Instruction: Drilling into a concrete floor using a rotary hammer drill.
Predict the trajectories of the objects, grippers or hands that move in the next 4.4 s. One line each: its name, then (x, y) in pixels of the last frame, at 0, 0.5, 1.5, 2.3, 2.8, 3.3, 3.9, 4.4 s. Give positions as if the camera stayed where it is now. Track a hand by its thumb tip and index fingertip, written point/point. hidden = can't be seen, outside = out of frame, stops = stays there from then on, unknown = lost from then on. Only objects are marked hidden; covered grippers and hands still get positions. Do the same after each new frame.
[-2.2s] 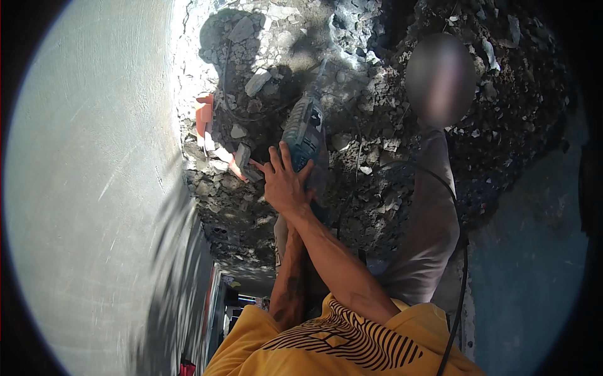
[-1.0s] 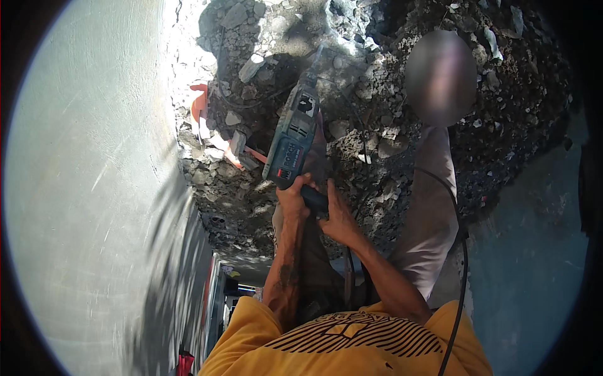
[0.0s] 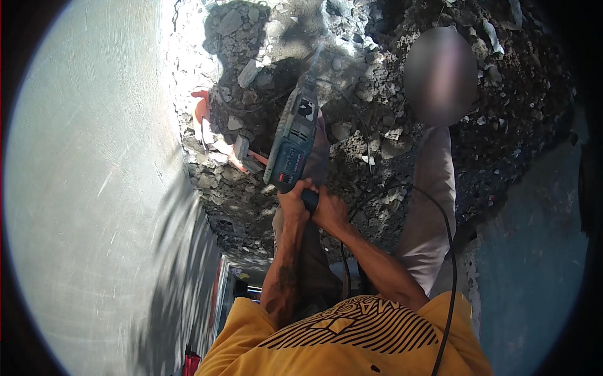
right hand: (318, 206)/(321, 194) (319, 206)/(322, 194) (316, 206)/(321, 195) (318, 207)/(323, 194) (319, 207)/(323, 194) (314, 207)/(322, 192) (319, 206)/(325, 189) (282, 123)/(317, 114)

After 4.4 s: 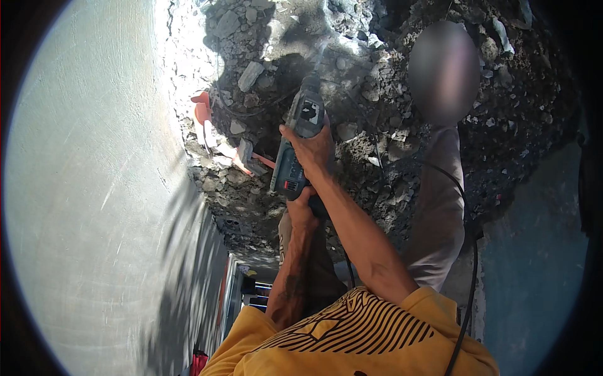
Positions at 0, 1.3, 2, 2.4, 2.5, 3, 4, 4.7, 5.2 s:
blue corded rotary hammer drill: (301, 136) (306, 153) (378, 119) (377, 90) (376, 84) (362, 115) (364, 83) (361, 67) (369, 67)
left hand: (312, 188)/(311, 181) (311, 221)/(282, 189) (350, 182)/(378, 137) (365, 146)/(381, 87) (360, 141)/(369, 83) (331, 173)/(356, 126) (339, 145)/(367, 88) (347, 125)/(365, 71) (344, 122)/(363, 67)
right hand: (284, 129)/(320, 117) (336, 127)/(304, 128) (391, 138)/(378, 127) (379, 92)/(377, 95) (374, 85)/(379, 86) (368, 126)/(367, 121) (370, 90)/(376, 90) (365, 75)/(376, 77) (371, 70)/(378, 75)

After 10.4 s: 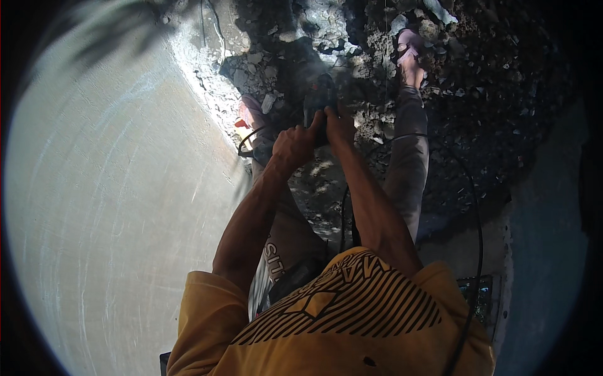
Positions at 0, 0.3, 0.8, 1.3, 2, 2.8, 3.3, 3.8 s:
blue corded rotary hammer drill: (320, 102) (321, 102) (321, 105) (319, 112) (320, 115) stops
left hand: (311, 143)/(319, 110) (313, 145)/(319, 110) (317, 152)/(321, 115) (308, 153)/(319, 126) (313, 151)/(324, 128) (314, 155)/(326, 131) stops
right hand: (328, 107)/(339, 102) (330, 108)/(338, 103) (330, 113)/(338, 108) (330, 121)/(335, 115) (333, 122)/(329, 121) (336, 123)/(330, 125) (335, 125)/(332, 128) (337, 124)/(343, 125)

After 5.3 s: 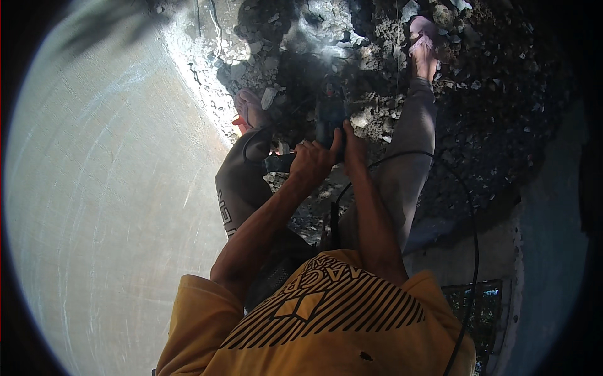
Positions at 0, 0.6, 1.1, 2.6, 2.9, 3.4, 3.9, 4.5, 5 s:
blue corded rotary hammer drill: (331, 114) (332, 113) (331, 113) (332, 113) (330, 104) (331, 107) (325, 106) (301, 96) (282, 101)
left hand: (324, 157)/(336, 131) (325, 158)/(336, 130) (325, 158)/(336, 131) (325, 155)/(337, 129) (323, 143)/(336, 118) (328, 154)/(339, 122) (342, 169)/(327, 132) (327, 147)/(289, 120) (302, 145)/(272, 126)
right hand: (347, 121)/(342, 134) (348, 119)/(343, 133) (347, 120)/(344, 133) (350, 118)/(343, 132) (346, 110)/(343, 123) (347, 113)/(346, 128) (335, 126)/(354, 116) (295, 112)/(320, 96) (272, 123)/(287, 101)

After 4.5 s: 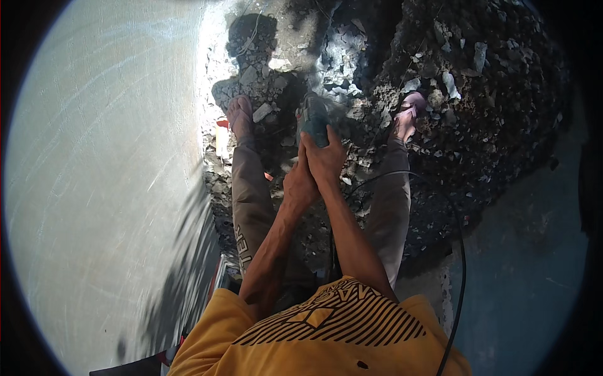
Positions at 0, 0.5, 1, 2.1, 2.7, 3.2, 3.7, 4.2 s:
blue corded rotary hammer drill: (314, 123) (292, 121) (291, 121) (302, 117) (313, 111) (335, 105) (336, 117) (325, 117)
left hand: (320, 172)/(296, 140) (296, 165)/(273, 139) (294, 165)/(272, 137) (304, 163)/(282, 131) (322, 156)/(301, 123) (338, 154)/(332, 115) (335, 180)/(330, 140) (337, 174)/(323, 137)
right hand: (307, 135)/(326, 129) (278, 137)/(295, 122) (278, 130)/(304, 123) (291, 126)/(315, 120) (311, 118)/(331, 111) (340, 114)/(348, 109) (339, 139)/(348, 129) (327, 138)/(339, 128)

